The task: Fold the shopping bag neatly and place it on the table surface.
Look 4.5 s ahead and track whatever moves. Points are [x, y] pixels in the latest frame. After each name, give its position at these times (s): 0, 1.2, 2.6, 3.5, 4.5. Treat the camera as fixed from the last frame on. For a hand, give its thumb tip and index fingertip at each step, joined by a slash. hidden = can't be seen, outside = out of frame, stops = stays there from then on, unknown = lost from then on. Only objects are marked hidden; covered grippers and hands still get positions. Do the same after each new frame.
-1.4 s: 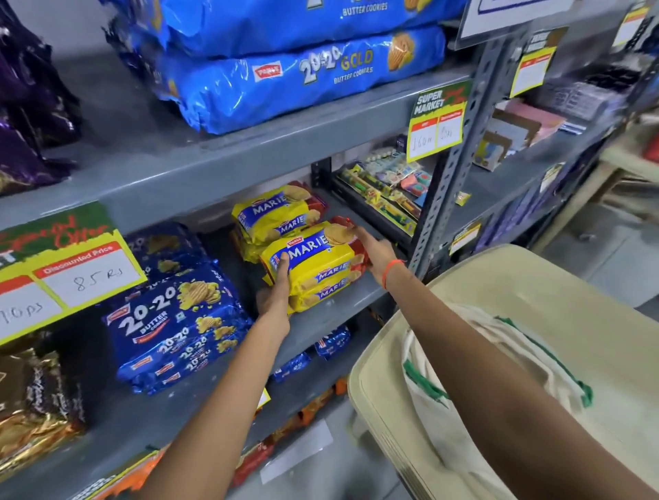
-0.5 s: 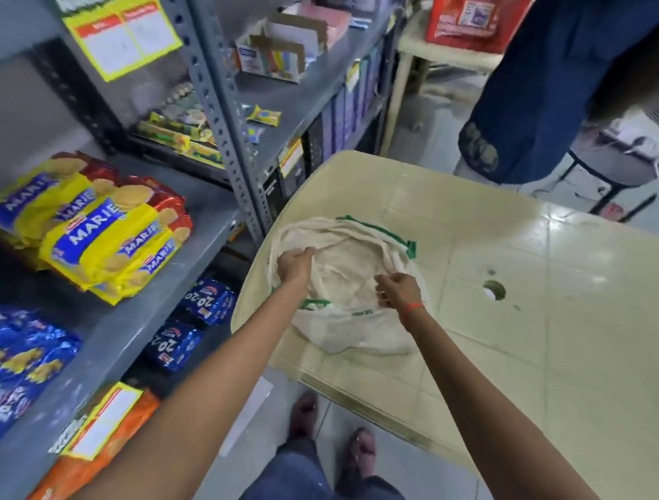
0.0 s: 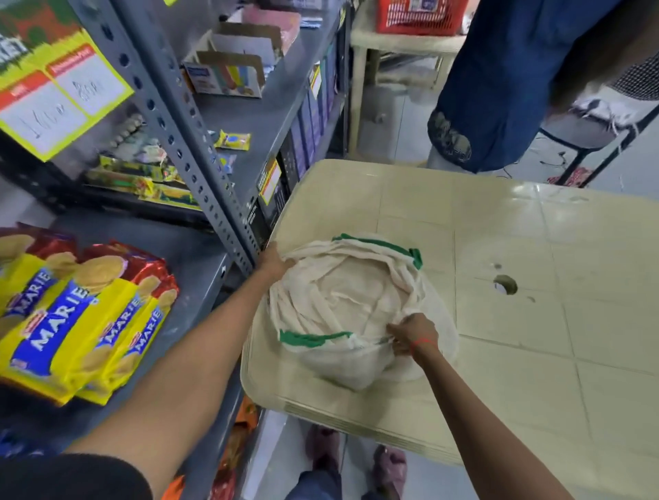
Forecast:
white cloth bag with green handles: [355, 307] [377, 304] [412, 313] [403, 298] [424, 328]
left hand: [297, 262]/[279, 247] [259, 235]/[262, 230] [263, 343]/[276, 340] [322, 247]/[296, 245] [393, 402]/[390, 382]
right hand: [387, 323]/[396, 333] [517, 252]/[511, 244] [592, 375]/[592, 387] [499, 276]/[504, 269] [514, 342]/[506, 334]

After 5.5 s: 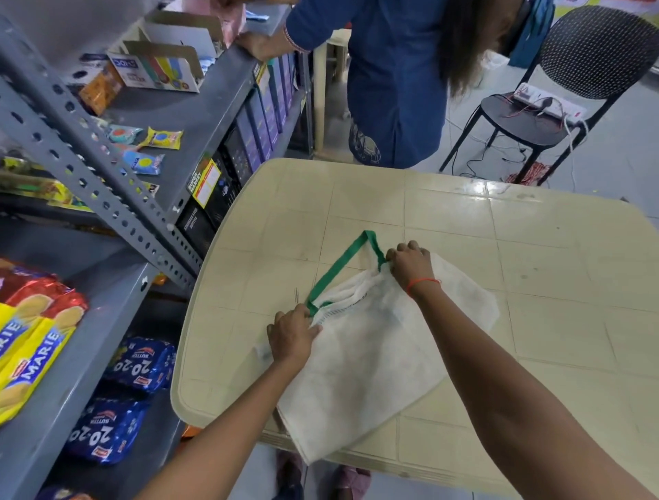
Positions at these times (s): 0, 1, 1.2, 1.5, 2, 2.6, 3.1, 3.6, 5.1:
white cloth bag with green handles: [371, 350] [373, 354] [373, 355] [380, 356] [375, 350] [374, 338] [368, 344] [400, 321] [357, 347]
left hand: [317, 320]/[307, 313] [330, 327]/[317, 310] [324, 322]/[314, 309] [331, 340]/[324, 340] [316, 312]/[310, 309] [300, 343]/[285, 349] [293, 366]/[283, 366] [344, 301]/[344, 296] [339, 327]/[338, 302]
right hand: [400, 261]/[391, 254] [419, 277]/[417, 269] [417, 279]/[417, 273] [438, 282]/[444, 280] [423, 260]/[426, 249] [326, 405]/[345, 364] [325, 451]/[332, 426] [412, 345]/[411, 353] [382, 351]/[393, 323]

